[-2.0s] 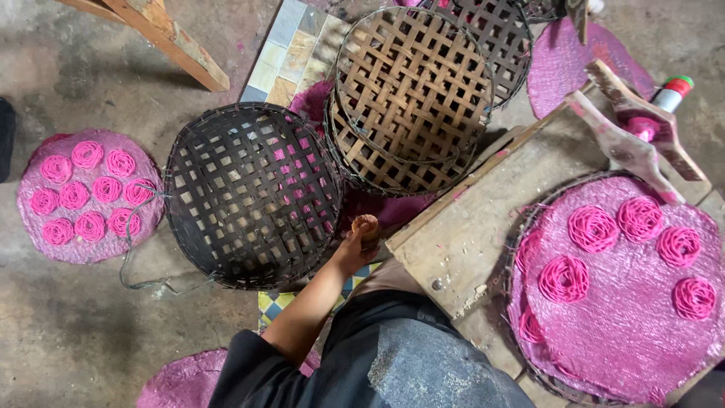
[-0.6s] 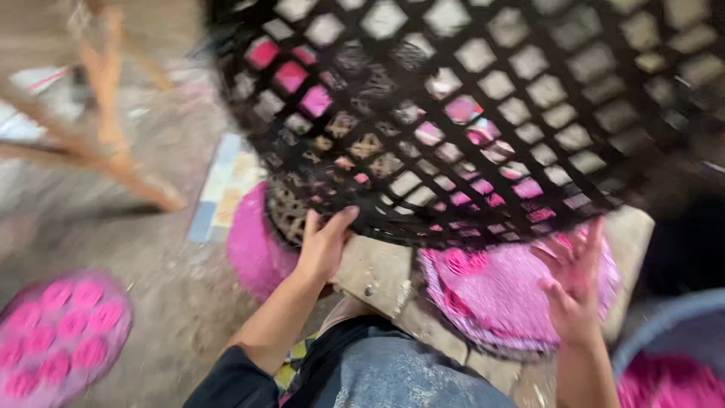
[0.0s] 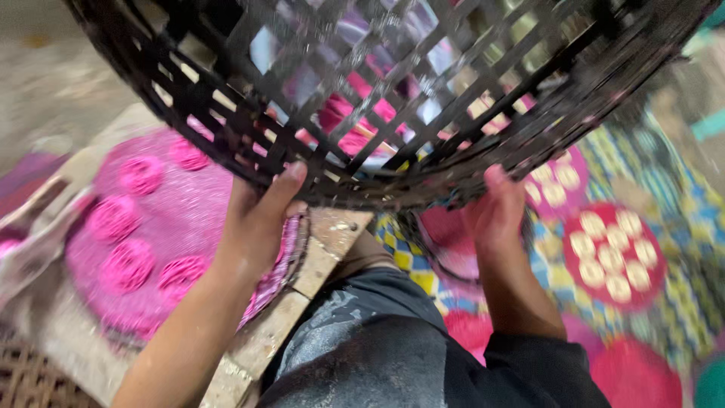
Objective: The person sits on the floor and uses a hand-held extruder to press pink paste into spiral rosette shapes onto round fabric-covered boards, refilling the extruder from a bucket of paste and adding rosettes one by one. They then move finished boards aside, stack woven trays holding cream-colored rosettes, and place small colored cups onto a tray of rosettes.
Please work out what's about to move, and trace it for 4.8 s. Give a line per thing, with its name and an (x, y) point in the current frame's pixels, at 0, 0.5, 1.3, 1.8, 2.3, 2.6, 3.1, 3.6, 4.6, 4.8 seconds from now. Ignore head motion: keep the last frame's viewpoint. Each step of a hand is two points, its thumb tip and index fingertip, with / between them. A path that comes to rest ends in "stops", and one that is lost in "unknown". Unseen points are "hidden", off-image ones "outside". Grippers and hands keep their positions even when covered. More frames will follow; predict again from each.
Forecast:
dark woven basket: (379, 79) (570, 190) (497, 230) (494, 235) (477, 223) stops
red mat with cream rosettes: (613, 256) (613, 256) (613, 256) (613, 256) (613, 256) (613, 256) (626, 240) (611, 256) (591, 240) (591, 240)
left hand: (297, 170)/(280, 125) (433, 198)/(420, 164) (396, 160)/(398, 144) (378, 190)/(382, 173) (376, 191)/(378, 174) (379, 178)/(376, 163) (404, 178)/(400, 163) (443, 198)/(446, 183) (166, 284)/(156, 278) (156, 251)/(145, 244)
right hand: (496, 174)/(500, 141) (646, 279)/(641, 270) (582, 214)/(592, 224) (545, 272)/(535, 272) (572, 255)/(577, 255) (563, 262)/(580, 248) (589, 242)/(599, 228) (584, 287)/(590, 282) (430, 189)/(425, 173) (379, 193)/(383, 178)

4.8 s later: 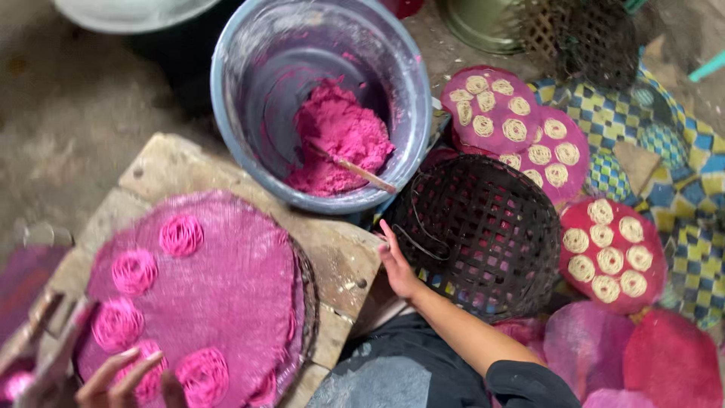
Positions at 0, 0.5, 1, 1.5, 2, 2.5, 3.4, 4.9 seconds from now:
red mat with cream rosettes: (609, 255) (609, 255) (635, 245) (641, 253) (603, 355) (601, 364) (609, 374) (658, 397)
left hand: (164, 372)/(150, 369) (357, 289)/(366, 265) (451, 223)/(444, 217) (450, 243)/(451, 234) (483, 300)/(488, 291) (501, 317)/(504, 308) (528, 386)/(545, 368) (558, 400)/(560, 373)
right hand: (384, 245)/(385, 221) (525, 221)/(567, 213) (593, 270)/(585, 268) (640, 280)/(646, 285) (583, 402)/(586, 402) (588, 310)/(586, 301) (593, 349)/(583, 353) (717, 378)/(717, 370)

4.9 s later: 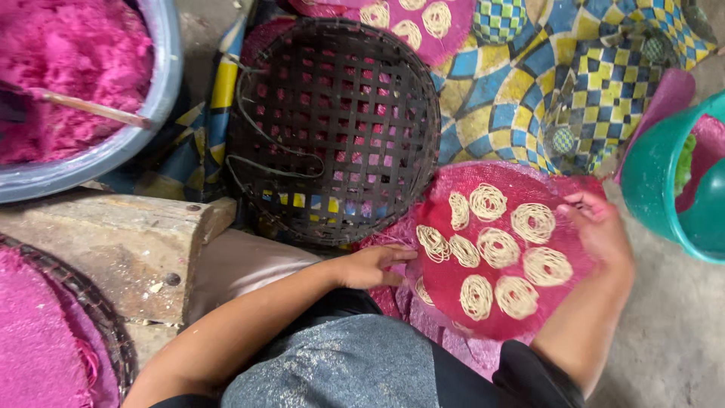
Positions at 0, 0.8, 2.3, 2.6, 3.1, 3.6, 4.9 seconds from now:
red mat with cream rosettes: (498, 249) (395, 111) (312, 114) stops
small cream dough rosette piece: (459, 210) (349, 88) hidden (242, 55) (95, 197) hidden hidden
left hand: (404, 286)/(415, 254) (320, 209)/(323, 185) (79, 340)/(79, 287) (54, 328)/(68, 278) (50, 149)/(88, 110) outside outside
right hand: (559, 209)/(559, 201) (470, 65)/(473, 51) (248, 73)/(250, 61) (244, 50)/(228, 30) (95, 200)/(67, 189) outside unknown

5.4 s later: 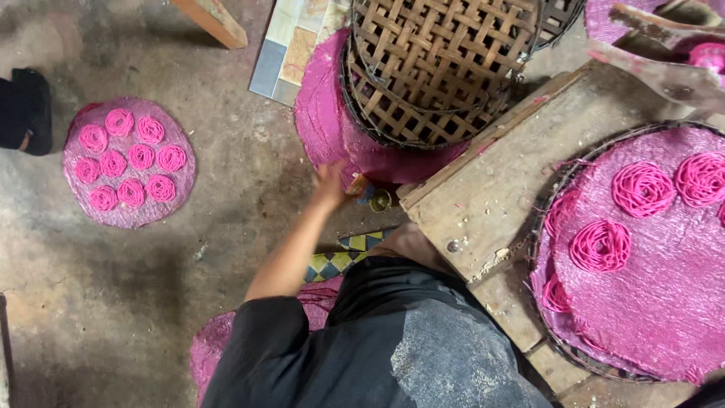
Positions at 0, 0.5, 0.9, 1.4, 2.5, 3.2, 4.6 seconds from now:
small blue fluted cup: (366, 195) (344, 166) outside outside outside outside outside
small green fluted cup: (381, 201) hidden hidden hidden (433, 400) outside outside
small red fluted cup: (358, 185) (445, 282) outside outside outside outside hidden
left hand: (366, 194)/(343, 156) (363, 169)/(341, 143) outside outside outside outside outside

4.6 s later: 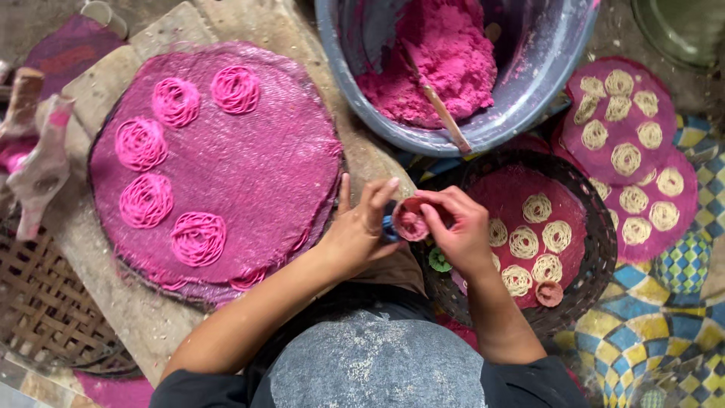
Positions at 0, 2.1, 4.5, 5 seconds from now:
light brown woven tray: (51, 289) (319, 139) (634, 378) (660, 388)
pink mat with cream rosettes: (651, 204) (651, 204) (651, 204) (678, 406)
small pink fluted cup: (412, 219) (359, 265) stops
left hand: (401, 246)/(397, 180) (213, 249)/(194, 200) unknown
right hand: (425, 208)/(419, 193) outside/(651, 297) outside outside

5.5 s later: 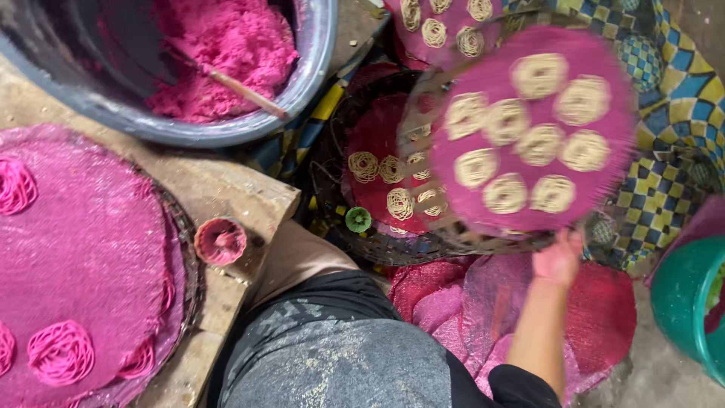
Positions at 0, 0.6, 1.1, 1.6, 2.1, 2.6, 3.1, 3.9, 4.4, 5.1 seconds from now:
light brown woven tray: (515, 136) (455, 124) (482, 102) (247, 95) (158, 67) (47, 73) (119, 1) (460, 168) (421, 172) (418, 156)
pink mat with cream rosettes: (530, 130) (405, 134) (474, 94) (273, 67) (215, 49) (100, 57) (149, 18) (416, 186) (392, 192) (386, 168)
small pink fluted cup: (221, 241) (221, 241) (221, 241) (221, 241) (221, 241) (233, 218) hidden hidden hidden hidden
left hand: (27, 286)/outside (258, 230)/(229, 177) (282, 142)/(310, 135) outside/(46, 159) outside outside outside/(6, 113) (311, 178)/(324, 155) (259, 185)/(285, 165) (238, 192)/(262, 170)
right hand: (561, 226)/(574, 207) (537, 199)/(543, 174) (619, 155)/(618, 138) (369, 152)/(348, 152) (283, 182)/(281, 170) (241, 230)/(248, 200) (391, 65)/(392, 59) (533, 224)/(539, 204) (496, 206)/(500, 189) (498, 189)/(502, 177)

